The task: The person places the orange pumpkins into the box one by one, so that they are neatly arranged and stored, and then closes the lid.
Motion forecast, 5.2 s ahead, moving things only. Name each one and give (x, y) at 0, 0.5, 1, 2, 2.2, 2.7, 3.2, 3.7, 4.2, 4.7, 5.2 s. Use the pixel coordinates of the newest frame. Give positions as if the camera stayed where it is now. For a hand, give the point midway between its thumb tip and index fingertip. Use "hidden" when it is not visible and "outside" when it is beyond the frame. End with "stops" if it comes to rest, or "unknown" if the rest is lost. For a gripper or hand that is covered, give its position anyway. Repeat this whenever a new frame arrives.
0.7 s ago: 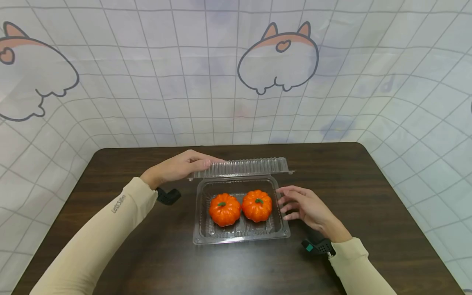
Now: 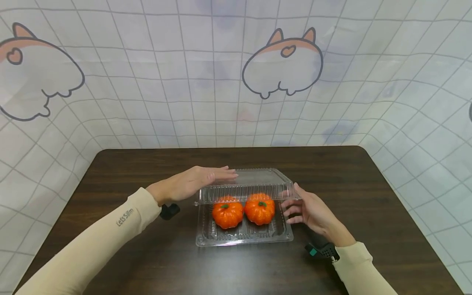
left hand: (227, 174) (230, 195) (233, 213) (234, 218) unknown
right hand: (283, 188) (286, 188) (288, 189) (289, 200) (289, 212) (284, 233) stops

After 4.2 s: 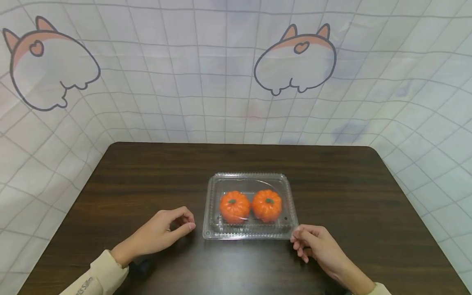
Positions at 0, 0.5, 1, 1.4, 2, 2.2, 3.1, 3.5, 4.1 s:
left hand: (195, 221) (205, 230) (210, 236) stops

